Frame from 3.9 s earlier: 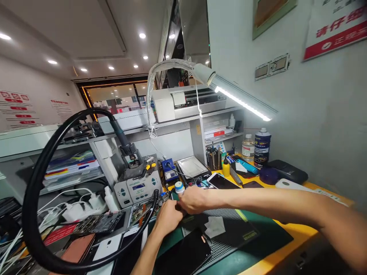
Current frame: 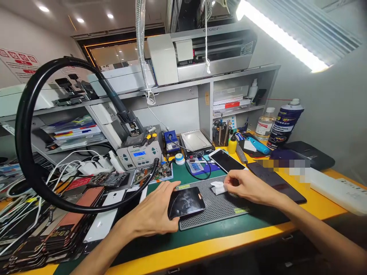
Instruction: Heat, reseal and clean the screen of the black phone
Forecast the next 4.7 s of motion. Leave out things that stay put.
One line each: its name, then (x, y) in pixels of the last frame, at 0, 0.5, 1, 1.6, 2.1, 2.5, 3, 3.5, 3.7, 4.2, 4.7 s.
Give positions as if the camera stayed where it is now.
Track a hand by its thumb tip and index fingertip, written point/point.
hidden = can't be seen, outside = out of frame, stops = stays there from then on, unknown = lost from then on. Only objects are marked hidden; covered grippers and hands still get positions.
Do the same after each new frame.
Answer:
left hand: (174, 219)/(181, 184) (182, 213)/(189, 186) (182, 210)/(188, 184) (182, 210)/(188, 184) (166, 214)/(172, 184) (165, 213)/(171, 186) (167, 216)/(172, 184) (167, 219)/(170, 186) (136, 173)/(136, 166) (123, 156)/(120, 149) (124, 156)/(121, 149)
right hand: (227, 185)/(228, 190) (226, 185)/(228, 184) (212, 207)/(199, 179) (208, 207)/(194, 183) (207, 206)/(194, 182) (205, 206)/(193, 183) (208, 206)/(193, 185) (208, 204)/(194, 185) (209, 205)/(195, 185) (210, 203)/(200, 183) (209, 204)/(199, 184)

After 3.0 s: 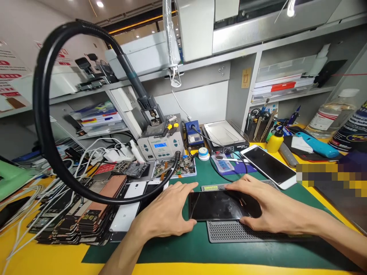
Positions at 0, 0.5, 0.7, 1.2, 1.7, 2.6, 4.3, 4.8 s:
left hand: (193, 222)/(197, 183) (195, 227)/(196, 187) (158, 168)/(158, 160) (143, 147)/(140, 139) (144, 146)/(141, 138) unknown
right hand: (245, 219)/(225, 188) (245, 216)/(225, 189) (247, 218)/(226, 189) (253, 219)/(233, 187) (252, 219)/(232, 188) (254, 222)/(234, 187) (254, 188)/(250, 189) (267, 167)/(280, 185)

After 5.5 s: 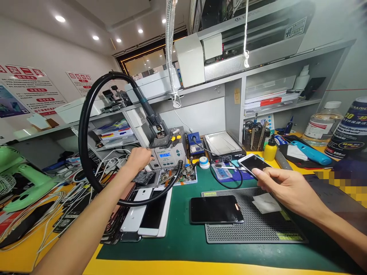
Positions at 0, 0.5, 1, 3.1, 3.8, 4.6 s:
left hand: (152, 160)/(150, 153) (154, 159)/(152, 153) (155, 157)/(153, 150) (190, 171)/(187, 164) stops
right hand: (253, 172)/(268, 191) (244, 165)/(261, 182) (161, 123)/(165, 119) (146, 113)/(150, 109) unknown

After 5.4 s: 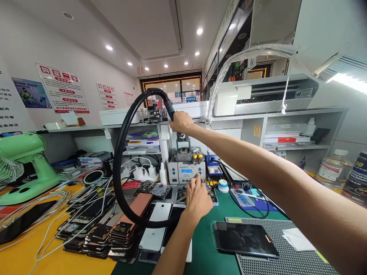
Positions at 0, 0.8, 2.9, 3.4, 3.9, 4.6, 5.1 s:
hot air gun with black hose: hidden hidden (172, 115) (173, 107) (221, 110) (250, 143) (265, 166)

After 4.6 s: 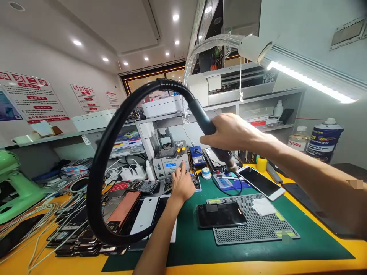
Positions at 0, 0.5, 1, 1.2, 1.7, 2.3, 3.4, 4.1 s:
hot air gun with black hose: (211, 132) (226, 150) (229, 155) (229, 155) (231, 156) (231, 157) (231, 170) (231, 170)
left hand: (194, 180)/(191, 172) (194, 180)/(191, 172) (194, 180)/(191, 172) (193, 179)/(191, 172) (193, 179)/(190, 172) (196, 180)/(193, 173) (206, 222)/(211, 205) (209, 225)/(213, 208)
right hand: (204, 139)/(218, 139) (219, 155)/(234, 156) (223, 158)/(237, 159) (223, 158)/(237, 159) (225, 159)/(238, 163) (225, 161)/(238, 164) (226, 175)/(237, 177) (227, 176)/(238, 178)

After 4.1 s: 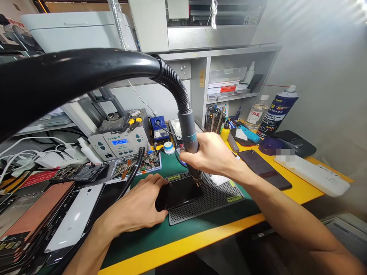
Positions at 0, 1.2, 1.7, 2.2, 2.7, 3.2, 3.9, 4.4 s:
hot air gun with black hose: (190, 146) (191, 146) (189, 147) (189, 147) (189, 147) (189, 147) (181, 147) (170, 154)
left hand: (163, 208)/(171, 187) (184, 203)/(182, 184) (183, 204)/(183, 184) (183, 203)/(182, 184) (185, 202)/(182, 184) (184, 203)/(183, 184) (184, 204)/(182, 183) (184, 206)/(183, 183)
right hand: (185, 153)/(197, 155) (186, 155)/(199, 156) (185, 156)/(199, 156) (184, 156)/(194, 157) (185, 157)/(197, 156) (186, 156)/(199, 155) (179, 158)/(192, 157) (171, 164)/(183, 161)

